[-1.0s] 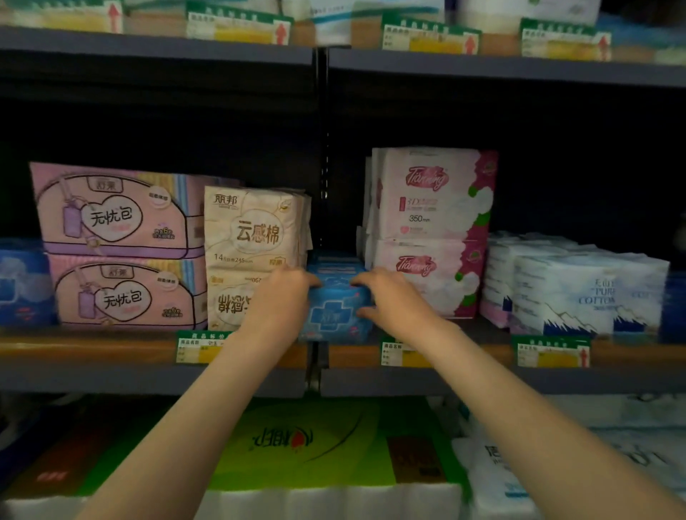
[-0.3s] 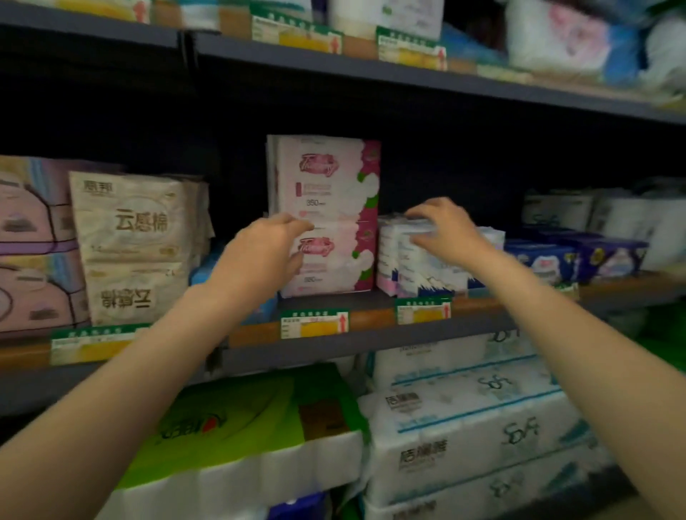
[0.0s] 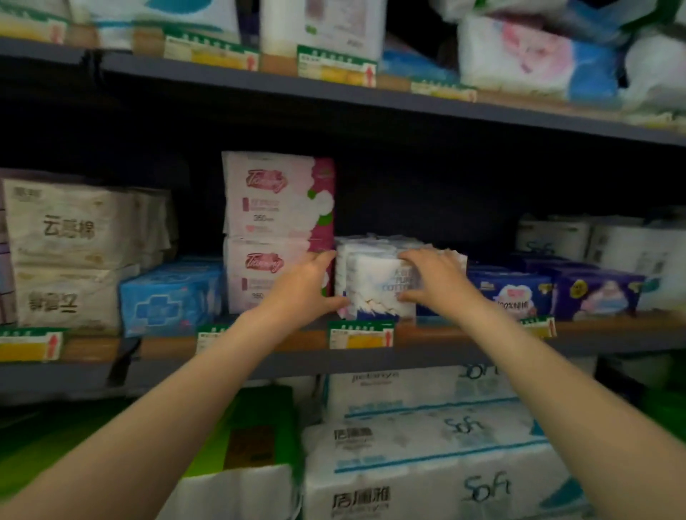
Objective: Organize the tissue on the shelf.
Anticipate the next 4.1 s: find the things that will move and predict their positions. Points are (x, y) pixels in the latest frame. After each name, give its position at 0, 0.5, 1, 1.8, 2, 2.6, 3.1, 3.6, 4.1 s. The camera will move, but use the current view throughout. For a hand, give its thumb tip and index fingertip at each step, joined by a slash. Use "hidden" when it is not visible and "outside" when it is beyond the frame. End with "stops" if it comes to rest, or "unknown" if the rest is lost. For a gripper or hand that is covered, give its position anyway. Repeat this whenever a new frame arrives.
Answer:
white Pure Cotton pack, pale blue tint: (382, 286) (366, 289) (374, 290) (368, 286) stops
white Pure Cotton pack, lilac tint: (445, 281) (431, 289) (422, 290) (436, 287) (429, 287) stops
purple pack with yellow badge: (598, 295) (598, 295) (598, 295) (598, 295) (598, 295) (598, 295) (576, 295) (566, 296) (550, 295)
left hand: (349, 298)/(336, 244) (362, 304)/(359, 249) (375, 277)/(376, 246) (452, 275)/(449, 230) (457, 286)/(454, 243) (496, 265)/(490, 230) (503, 291)/(494, 267) (563, 302)/(536, 248) (568, 288)/(529, 256)
right hand: (392, 295)/(395, 252) (410, 261)/(406, 230) (442, 294)/(422, 250) (515, 291)/(499, 254) (515, 305)/(497, 269) (533, 289)/(525, 239) (566, 301)/(553, 263) (576, 304)/(560, 249) (594, 296)/(571, 264)

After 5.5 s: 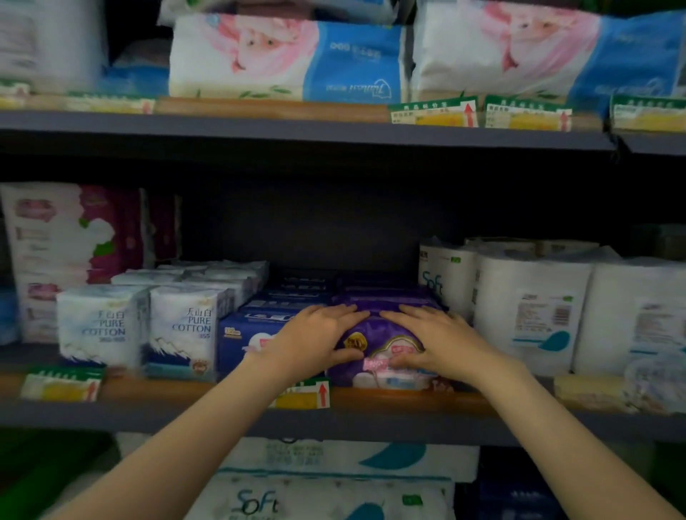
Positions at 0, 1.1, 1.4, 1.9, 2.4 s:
white Pure Cotton pack, pale blue tint: (102, 327) (109, 329) (124, 326) (114, 327) (114, 326)
white Pure Cotton pack, lilac tint: (188, 331) (180, 332) (184, 332) (174, 332) (174, 332)
purple pack with yellow badge: (388, 352) (421, 348) stops
left hand: (367, 350)/(374, 300) (111, 341)/(111, 286) (136, 332)/(132, 281) (84, 339)/(99, 288) (89, 341)/(89, 287)
right hand: (382, 361)/(375, 304) (173, 329)/(178, 276) (187, 325)/(186, 281) (118, 335)/(117, 267) (115, 337)/(121, 279)

